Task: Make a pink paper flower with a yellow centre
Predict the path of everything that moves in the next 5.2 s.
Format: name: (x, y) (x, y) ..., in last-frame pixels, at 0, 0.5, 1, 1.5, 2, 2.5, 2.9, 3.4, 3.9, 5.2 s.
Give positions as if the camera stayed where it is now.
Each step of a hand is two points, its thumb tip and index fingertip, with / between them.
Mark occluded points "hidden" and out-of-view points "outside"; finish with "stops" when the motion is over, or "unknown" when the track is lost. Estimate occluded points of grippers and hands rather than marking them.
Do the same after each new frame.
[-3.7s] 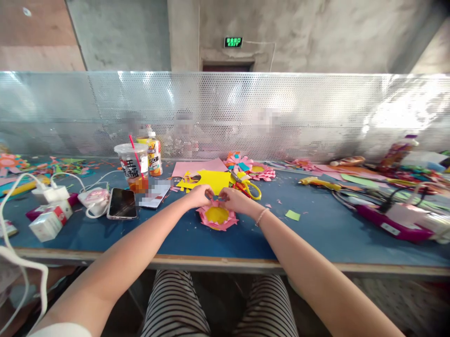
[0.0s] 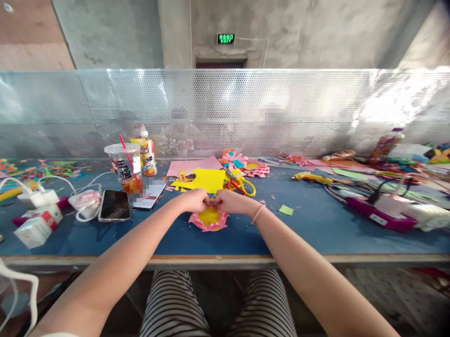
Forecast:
pink paper flower with yellow centre: (209, 216) (211, 218) (211, 200) (212, 208) (211, 212) stops
left hand: (203, 207)/(208, 208) (208, 204)/(212, 199) (207, 191)/(207, 182) (209, 194)/(210, 189) (209, 197)/(211, 197) (209, 200)/(212, 199) (209, 200)/(213, 200) (207, 200)/(214, 200) (208, 200)/(213, 199) (209, 199)/(210, 202)
right hand: (219, 207)/(218, 211) (219, 205)/(212, 200) (216, 186)/(216, 189) (220, 195)/(214, 194) (218, 197)/(213, 198) (217, 199)/(214, 200) stops

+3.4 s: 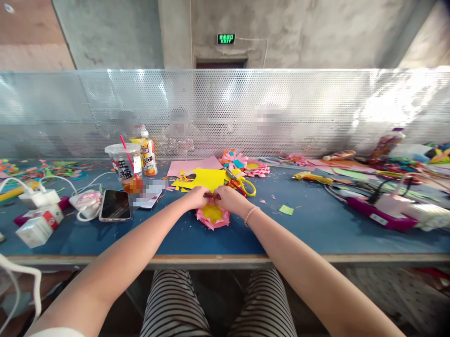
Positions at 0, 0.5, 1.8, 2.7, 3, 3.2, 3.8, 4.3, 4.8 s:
pink paper flower with yellow centre: (212, 213) (213, 213) (213, 214) (213, 214) (213, 214) (212, 210) (209, 207) (214, 187) (213, 180)
left hand: (207, 200)/(214, 200) (208, 200)/(213, 199) (209, 199)/(210, 201) (205, 204)/(208, 208) (205, 204)/(209, 207) (206, 202)/(211, 198) (205, 191)/(208, 189) (209, 188)/(206, 176) (209, 185)/(207, 179)
right hand: (218, 200)/(215, 200) (217, 200)/(215, 199) (216, 200)/(216, 201) (216, 203)/(218, 206) (219, 204)/(219, 207) (224, 195)/(217, 198) (216, 201)/(217, 197) (224, 178)/(223, 178) (222, 176)/(222, 173)

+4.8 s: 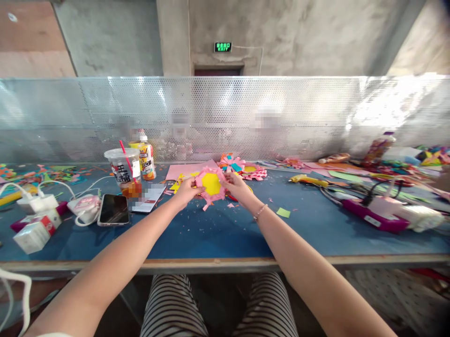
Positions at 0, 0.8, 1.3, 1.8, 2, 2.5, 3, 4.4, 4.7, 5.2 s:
pink paper flower with yellow centre: (211, 183) (205, 176) (202, 177) (204, 181) (203, 180) (200, 178) (200, 177) (206, 185) (209, 188) (209, 187)
left hand: (207, 189)/(205, 183) (203, 182)/(199, 177) (199, 181)/(196, 179) (200, 185)/(198, 182) (199, 184)/(197, 180) (196, 181)/(193, 179) (196, 181)/(193, 179) (201, 187)/(198, 185) stops
right hand: (220, 180)/(220, 177) (216, 191)/(217, 195) (222, 180)/(226, 186) (229, 170)/(227, 176) (226, 174)/(228, 182) (220, 194)/(221, 196) (240, 178)/(237, 180) (224, 181)/(225, 183) (218, 189)/(219, 189) (217, 190)/(220, 189)

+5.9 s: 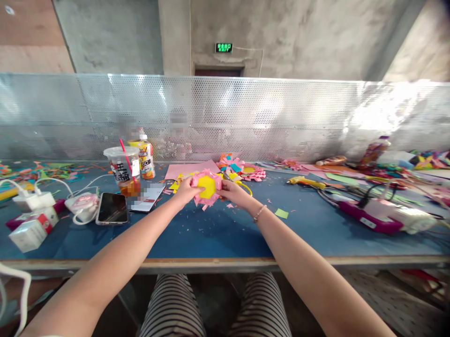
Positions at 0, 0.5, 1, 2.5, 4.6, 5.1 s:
pink paper flower with yellow centre: (207, 187) (207, 186) (218, 180) (211, 184) (205, 183) (195, 179)
left hand: (204, 188)/(202, 181) (207, 187)/(201, 178) (212, 198)/(219, 188) (204, 183)/(203, 179) (197, 182)/(197, 180) (189, 181)/(185, 175)
right hand: (215, 192)/(215, 190) (215, 190)/(216, 188) (223, 183)/(224, 181) (220, 185)/(219, 181) (237, 197)/(236, 190) (231, 192)/(233, 192)

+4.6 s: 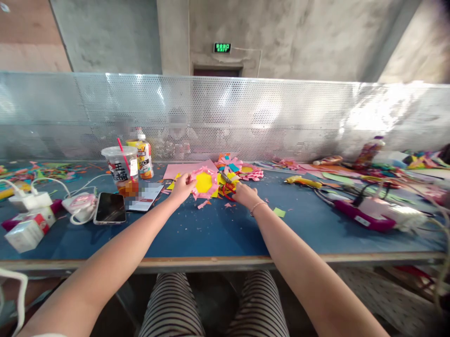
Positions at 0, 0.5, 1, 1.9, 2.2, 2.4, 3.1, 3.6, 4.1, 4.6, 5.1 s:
pink paper flower with yellow centre: (203, 183) (193, 179) (195, 179) (205, 182) (196, 171) (194, 168) (194, 168) (196, 168) stops
scissors with red and yellow handles: (231, 185) (231, 185) (242, 170) (240, 172) (242, 172) (228, 174) (222, 181) stops
left hand: (196, 181)/(195, 179) (187, 181)/(184, 175) (196, 179)/(192, 175) (202, 186)/(198, 184) (193, 175)/(187, 176) (191, 173)/(185, 174) (193, 173)/(187, 174) stops
right hand: (235, 196)/(234, 190) (229, 191)/(231, 192) (224, 181)/(230, 181) (222, 181)/(229, 181) (222, 181)/(227, 182) (219, 180)/(225, 183) (216, 182)/(217, 188) (218, 180)/(218, 190) stops

